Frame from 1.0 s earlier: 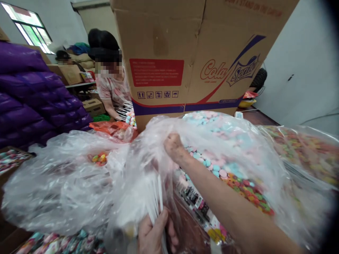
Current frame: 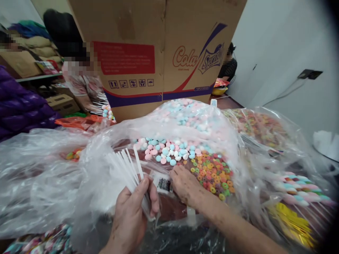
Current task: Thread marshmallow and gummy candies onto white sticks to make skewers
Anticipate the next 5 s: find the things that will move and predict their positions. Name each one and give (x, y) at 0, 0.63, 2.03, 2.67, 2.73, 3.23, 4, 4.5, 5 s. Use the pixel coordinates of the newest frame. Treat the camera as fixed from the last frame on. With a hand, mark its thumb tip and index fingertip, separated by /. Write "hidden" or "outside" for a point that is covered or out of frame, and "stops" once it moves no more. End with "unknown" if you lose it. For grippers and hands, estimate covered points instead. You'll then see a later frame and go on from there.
bundle of white sticks: (132, 176) (172, 173) (159, 182) (156, 181) (156, 181) (156, 181) (163, 180) stops
single white skewer stick: hidden hidden (169, 178) (171, 177) (171, 175) (172, 175) (178, 177) (178, 177) (176, 178)
white marshmallow: hidden hidden hidden (178, 160) (178, 160) (177, 160) (186, 158) (184, 160) (179, 164)
left hand: (153, 176)/(153, 187) (180, 169)/(181, 174) (172, 189)/(170, 195) (170, 185)/(169, 189) (171, 185)/(169, 189) (171, 186)/(169, 189) (175, 187)/(175, 192) (175, 187)/(174, 192) unknown
right hand: (174, 181)/(170, 179) (179, 211)/(180, 180) (181, 158)/(179, 160) (182, 162)/(178, 164) (181, 161)/(179, 165) (180, 163)/(175, 164) (186, 157)/(187, 156) (184, 158)/(181, 155) (182, 165)/(175, 161)

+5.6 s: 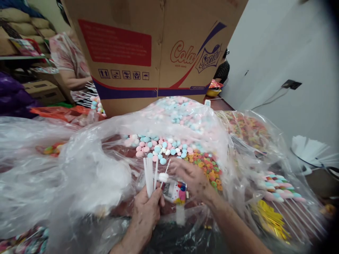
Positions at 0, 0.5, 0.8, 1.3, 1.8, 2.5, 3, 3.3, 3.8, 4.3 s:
bundle of white sticks: (149, 179) (149, 179) (150, 179) (150, 179) (159, 182) (160, 181) (159, 181) (154, 180) (149, 180) (149, 180)
single white skewer stick: (164, 178) (163, 176) (164, 176) (164, 176) (172, 181) (172, 182) (171, 182) (166, 181) (162, 178) (163, 178)
white marshmallow: (164, 178) (163, 176) (164, 176) (163, 176) (172, 181) (172, 182) (172, 182) (166, 181) (162, 178) (163, 178)
yellow-green gummy ring: hidden hidden hidden hidden (180, 163) (180, 166) (175, 175) (168, 174) (164, 172) (164, 172)
left hand: (163, 186)/(161, 188) (163, 184)/(159, 188) (164, 184)/(160, 188) (163, 186)/(160, 192) (168, 192)/(167, 200) (169, 192)/(167, 201) (167, 192)/(167, 200) (165, 189)/(163, 197) (164, 186)/(160, 194) (164, 186)/(161, 196)
right hand: (176, 169)/(168, 165) (184, 166)/(184, 171) (189, 161)/(187, 165) (189, 168)/(192, 175) (180, 164)/(180, 161) (182, 168)/(176, 165) (179, 175)/(171, 173) (181, 166)/(174, 162) (184, 156)/(182, 158) (179, 160)/(175, 161)

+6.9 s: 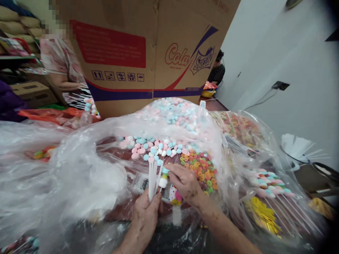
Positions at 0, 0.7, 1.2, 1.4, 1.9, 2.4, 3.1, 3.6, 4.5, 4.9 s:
bundle of white sticks: hidden (150, 181) (154, 183) (155, 183) (156, 183) (156, 182) (157, 183) (157, 182) (141, 182) (136, 182)
single white skewer stick: hidden (163, 181) (166, 181) (167, 181) (167, 182) (168, 182) (168, 182) (169, 183) (155, 177) (151, 176)
white marshmallow: hidden (162, 183) (165, 185) (165, 185) (166, 186) (166, 185) (167, 185) (168, 186) (155, 182) (150, 180)
yellow-green gummy ring: hidden (163, 177) (167, 180) (167, 179) (168, 180) (168, 180) (168, 180) (170, 182) (155, 177) (151, 175)
blue marshmallow: (166, 171) (165, 174) (168, 176) (169, 176) (169, 176) (170, 177) (170, 177) (171, 178) (156, 172) (151, 171)
blue marshmallow: hidden (166, 170) (170, 173) (171, 172) (171, 173) (172, 173) (172, 173) (173, 174) (157, 168) (152, 166)
green gummy ring: hidden hidden (176, 162) (176, 162) (175, 163) (175, 165) (175, 165) (175, 169) (159, 163) (153, 162)
right hand: (170, 173)/(160, 169) (186, 162)/(183, 164) (177, 163)/(173, 159) (175, 163)/(172, 159) (173, 166)/(173, 162) (176, 168)/(174, 164) (176, 167)/(178, 166) (177, 168)/(174, 169) (173, 151)/(170, 153) (171, 158)/(166, 157)

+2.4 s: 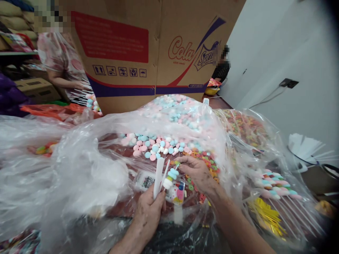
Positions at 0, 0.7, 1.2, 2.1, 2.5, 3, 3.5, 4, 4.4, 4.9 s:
bundle of white sticks: (158, 180) (158, 181) (159, 180) (142, 180) (137, 180) (137, 180) (137, 180) (142, 179) (141, 179) (150, 179)
single white skewer stick: (169, 180) (170, 180) (171, 181) (157, 175) (152, 174) (152, 174) (152, 173) (156, 174) (156, 174) (164, 175)
white marshmallow: (168, 183) (168, 183) (169, 185) (156, 179) (152, 178) (152, 178) (152, 177) (155, 178) (155, 178) (162, 180)
yellow-green gummy ring: (170, 179) (170, 178) (171, 180) (157, 175) (152, 173) (152, 172) (152, 172) (156, 172) (156, 173) (164, 174)
blue marshmallow: (172, 176) (172, 175) (173, 176) (158, 170) (153, 168) (153, 168) (153, 168) (157, 169) (158, 168) (166, 171)
blue marshmallow: (174, 171) (173, 172) (175, 172) (159, 166) (154, 164) (153, 164) (154, 163) (158, 164) (158, 164) (167, 166)
green gummy ring: (177, 164) (177, 164) (177, 168) (160, 161) (154, 159) (154, 159) (154, 158) (159, 159) (159, 160) (169, 162)
left hand: (164, 192)/(165, 202) (165, 192)/(165, 200) (165, 193)/(165, 203) (159, 185)/(155, 197) (156, 185)/(153, 196) (156, 185)/(153, 196) (155, 184)/(153, 196) (159, 184)/(155, 194) (159, 185)/(155, 195) (164, 186)/(161, 194)
right hand: (178, 166)/(176, 163) (178, 165)/(180, 164) (179, 166)/(176, 167) (175, 149)/(172, 151) (173, 156)/(168, 155) (168, 155)/(164, 156) (162, 162)/(158, 162) (168, 161)/(163, 160) (164, 163)/(160, 163) (173, 154)/(174, 150)

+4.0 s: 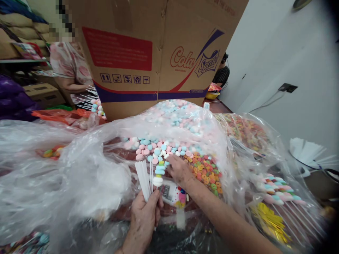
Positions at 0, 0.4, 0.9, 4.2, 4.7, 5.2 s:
bundle of white sticks: (145, 182) (144, 182) (153, 182) hidden (150, 181) (153, 182)
single white skewer stick: (158, 177) (159, 178) (166, 178) hidden hidden hidden
white marshmallow: (158, 181) (158, 182) (165, 183) hidden hidden hidden
yellow-green gummy ring: (158, 176) (159, 176) (166, 178) hidden hidden hidden
blue marshmallow: (159, 172) (160, 172) (168, 174) hidden hidden hidden
blue marshmallow: (160, 168) (161, 168) (170, 170) hidden hidden hidden
green gummy ring: (162, 163) (161, 163) (171, 166) hidden hidden hidden
right hand: (170, 164)/(165, 164) (166, 166)/(162, 167) (175, 157)/(176, 154) (300, 177)/(294, 172) (236, 147)/(228, 146) unknown

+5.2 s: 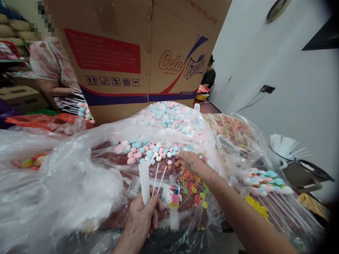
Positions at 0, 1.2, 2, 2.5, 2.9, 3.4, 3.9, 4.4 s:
left hand: (160, 192)/(158, 202) (159, 192)/(157, 203) (157, 191)/(155, 196) stops

